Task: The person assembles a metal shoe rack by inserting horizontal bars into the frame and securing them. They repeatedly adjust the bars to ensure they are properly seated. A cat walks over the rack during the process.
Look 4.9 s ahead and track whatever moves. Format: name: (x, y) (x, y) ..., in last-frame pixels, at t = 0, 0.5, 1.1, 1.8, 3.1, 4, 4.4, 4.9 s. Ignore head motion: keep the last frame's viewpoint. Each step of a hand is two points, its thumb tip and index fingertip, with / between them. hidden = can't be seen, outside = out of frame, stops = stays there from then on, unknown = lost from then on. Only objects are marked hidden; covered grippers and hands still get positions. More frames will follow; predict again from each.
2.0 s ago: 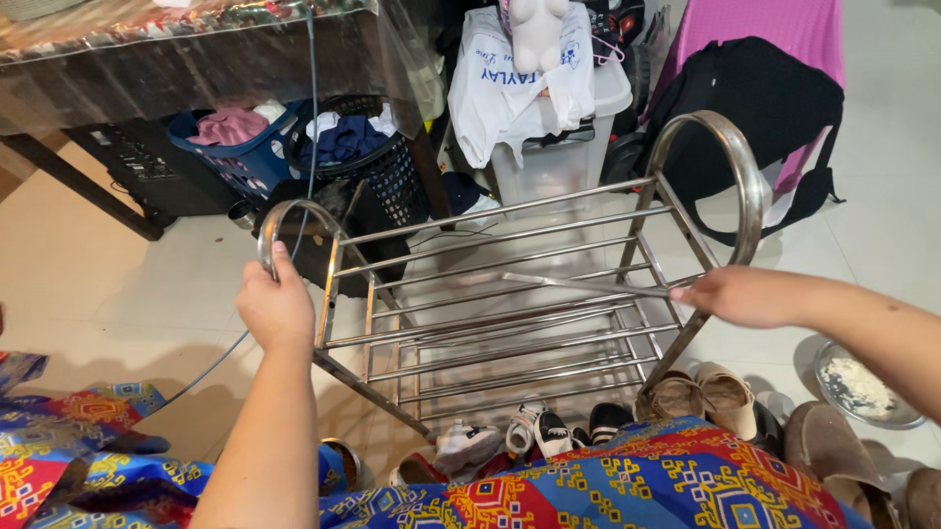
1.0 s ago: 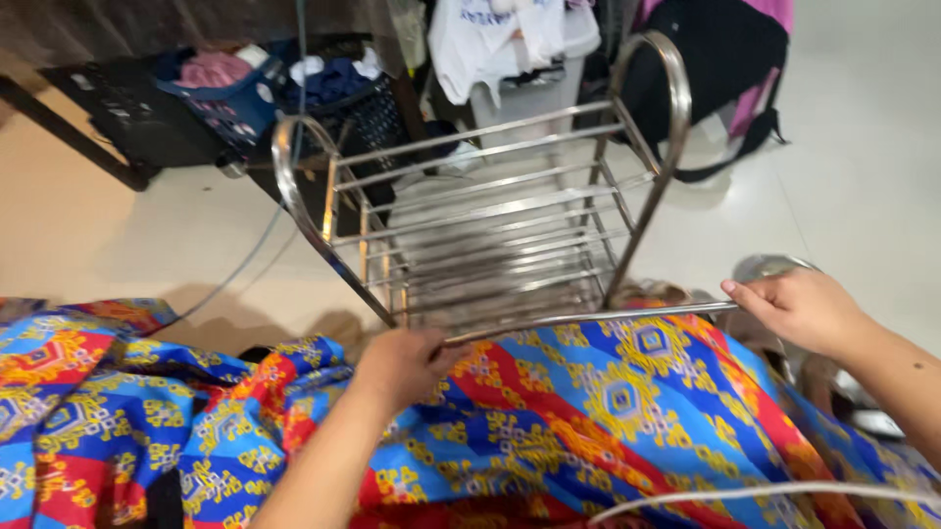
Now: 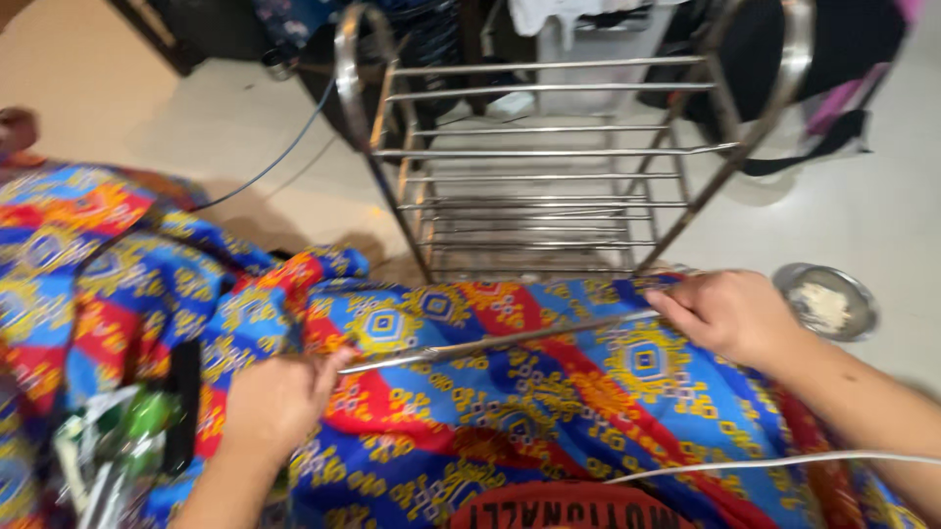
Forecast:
loose metal rod: (493, 344) (409, 353) (414, 353) (414, 342) (407, 340) (462, 196) (489, 191) (482, 194)
left hand: (349, 360)/(320, 386) (270, 377)/(264, 415) (275, 378)/(275, 410) (275, 357)/(267, 387) (268, 360)/(275, 386) (367, 186)/(353, 213) (388, 178)/(375, 203) (381, 181)/(367, 206)
right hand: (651, 306)/(683, 318) (557, 281)/(586, 296) (563, 284)/(586, 299) (577, 280)/(605, 297) (549, 280)/(571, 295) (724, 301)/(730, 316) (701, 330)/(704, 340) (673, 306)/(671, 311)

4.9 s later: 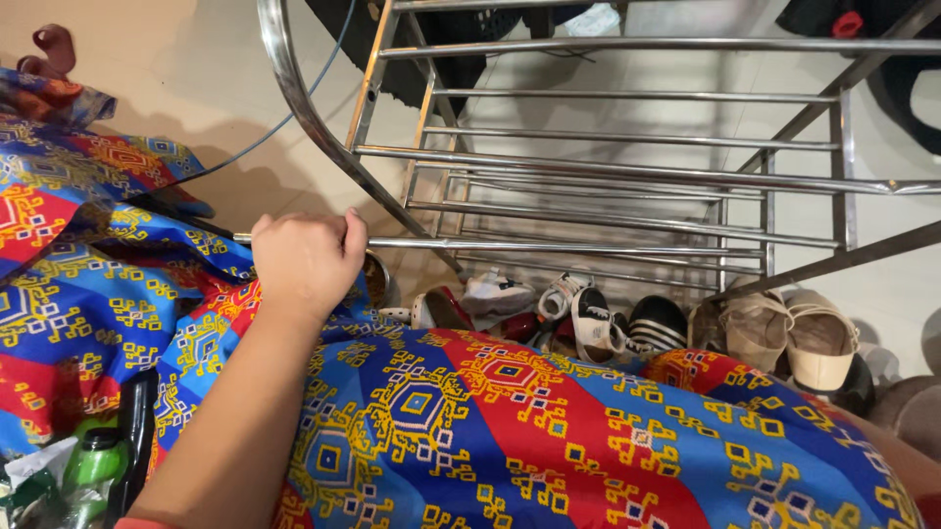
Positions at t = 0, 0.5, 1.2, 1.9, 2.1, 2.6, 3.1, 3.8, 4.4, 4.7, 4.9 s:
loose metal rod: (503, 245) (519, 222) (464, 321) (462, 368) (459, 373) (316, 367) (243, 420) (282, 384) stops
colorful patterned blanket: (338, 389) (338, 389) (338, 389) (338, 389) (338, 389) (338, 389) (338, 389) (338, 389) outside outside (734, 509)
left hand: (354, 212)/(338, 245) (272, 238)/(262, 283) (138, 498)/outside (172, 518)/outside (177, 518)/outside outside outside outside outside outside outside/(229, 486)
right hand: (774, 367)/(769, 369) (791, 251)/(762, 245) (672, 441)/(828, 361) (569, 393)/(609, 417) (564, 404)/(606, 422) (370, 378)/(367, 351) (293, 375)/(246, 337) (339, 496)/(337, 429) outside outside outside

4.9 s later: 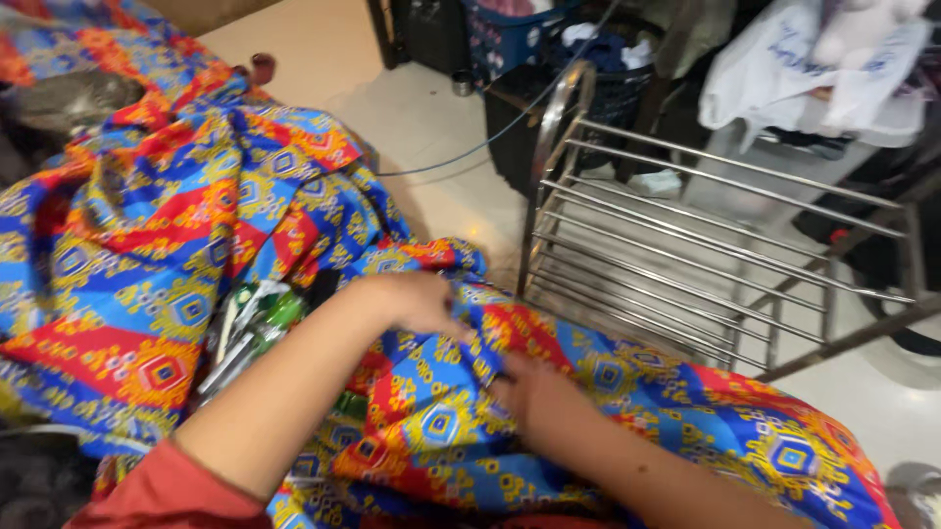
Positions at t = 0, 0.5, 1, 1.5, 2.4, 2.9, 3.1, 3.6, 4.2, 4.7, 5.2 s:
metal shoe rack: (706, 242) (706, 242) (706, 242) (706, 242) (706, 242) (687, 217) (686, 223) (675, 222) (683, 234) (691, 236) (700, 214)
left hand: (469, 344)/(440, 321) (594, 172)/(581, 177) (605, 233)/(597, 236) (640, 154)/(630, 150) (783, 191)/(766, 184) (867, 327)/(828, 312) (869, 335)/(821, 325) (853, 335)/(833, 330) (660, 262)/(638, 264) (650, 260)/(640, 264) (768, 322)/(744, 300)
right hand: (504, 413)/(496, 388) (640, 323)/(640, 320) (764, 294)/(761, 304) (813, 271)/(828, 272) outside outside/(934, 297) outside/(936, 311) outside/(933, 314) outside outside outside/(935, 308)

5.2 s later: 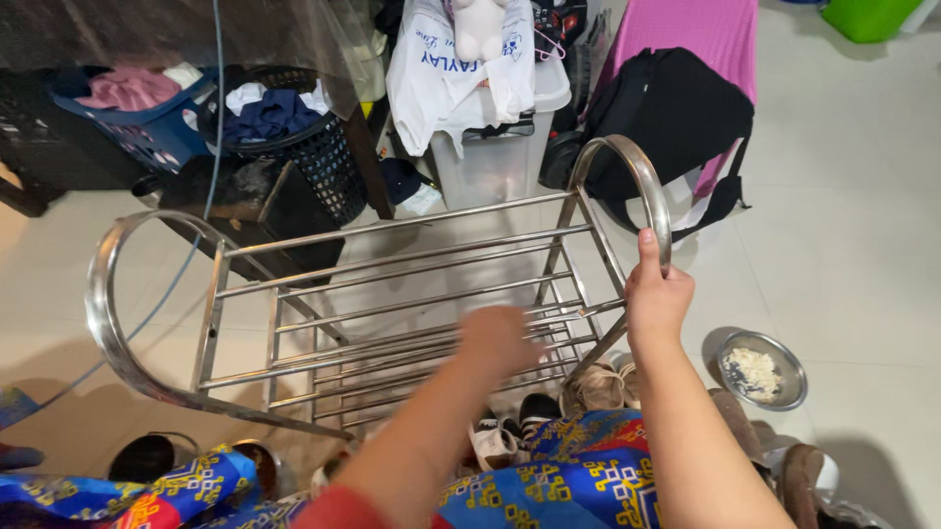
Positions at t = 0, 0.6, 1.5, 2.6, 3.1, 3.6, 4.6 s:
metal shoe rack: (412, 301) (391, 300) (394, 299) (394, 302) (398, 301) (412, 280) (417, 269)
left hand: (540, 356)/(513, 339) (551, 324)/(554, 324) (549, 330)/(555, 333) (561, 327)/(558, 327) (578, 322)/(560, 310) (576, 230)/(567, 227) (576, 243)/(560, 233)
right hand: (651, 233)/(641, 284) (696, 233)/(643, 257) (678, 224)/(646, 254) (674, 222)/(642, 261) stops

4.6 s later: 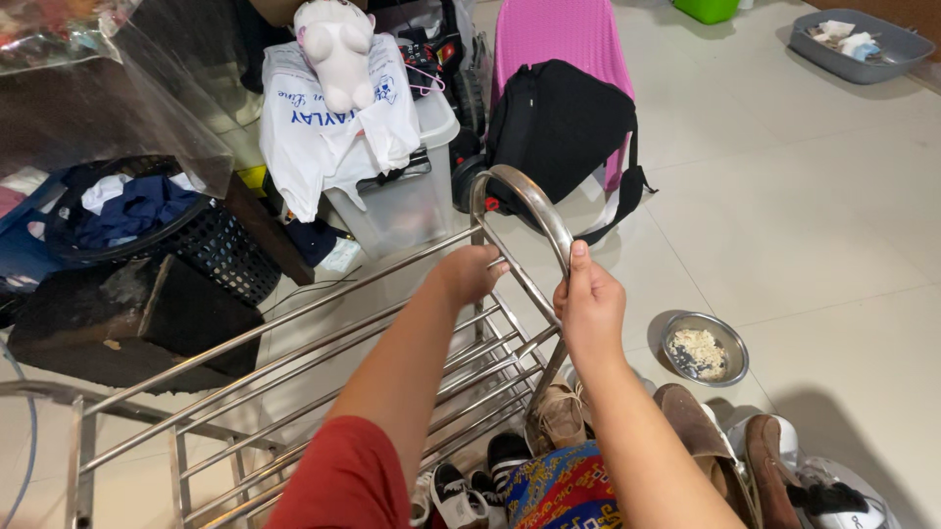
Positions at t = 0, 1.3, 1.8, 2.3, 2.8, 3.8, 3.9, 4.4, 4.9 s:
metal shoe rack: (316, 389) (303, 396) (308, 395) (312, 404) (325, 407) (330, 400) (332, 401) (319, 414) (357, 397)
left hand: (505, 277)/(487, 269) (488, 270)/(489, 266) (501, 272)/(501, 268) (503, 275)/(500, 264) (434, 307)/(432, 299) (342, 376)/(316, 364) (339, 379)/(315, 373) (341, 376)/(316, 369) (56, 497)/outside
right hand: (582, 247)/(566, 298) (579, 247)/(568, 296) (581, 247)/(568, 297) (587, 244)/(573, 296) (582, 247)/(564, 299) (581, 243)/(564, 297) (580, 244)/(564, 297) (581, 244)/(562, 291) (573, 234)/(559, 271)

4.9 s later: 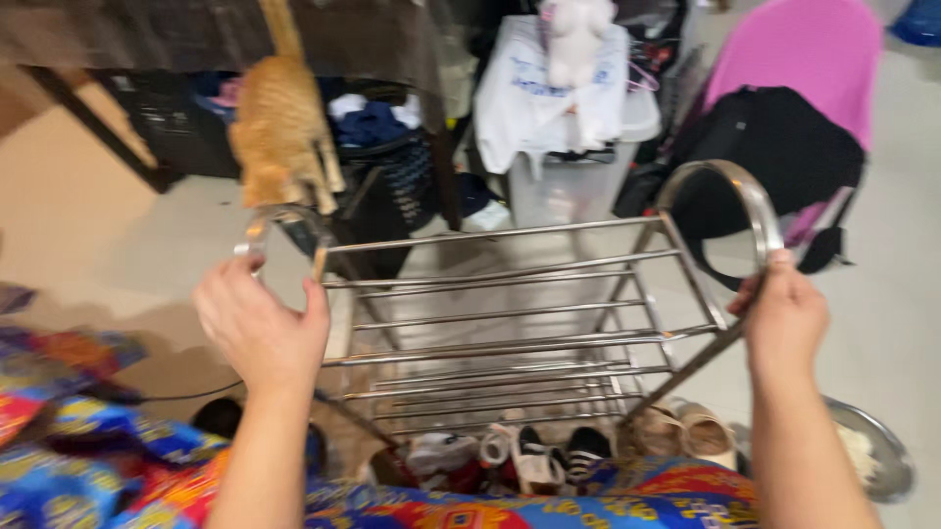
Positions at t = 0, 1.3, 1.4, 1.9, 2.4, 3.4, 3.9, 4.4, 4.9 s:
metal shoe rack: (507, 323) (468, 303) (472, 306) (469, 315) (477, 317) (520, 346) (520, 345) (527, 340) (519, 344)
left hand: (321, 290)/(269, 272) (272, 309)/(255, 328) (291, 309)/(291, 323) (286, 339)/(287, 346) (255, 351)/(237, 359) (328, 380)/(329, 405) (355, 388)/(338, 363) (363, 392)/(359, 375) (356, 385)/(360, 393)
right hand: (784, 254)/(747, 287) (338, 290)/(346, 286) (334, 292)/(344, 290) (319, 298)/(335, 301) (320, 303)/(342, 310) (317, 383)/(339, 390) (322, 400)/(346, 392) (362, 414)/(359, 398) (383, 389)/(385, 388)

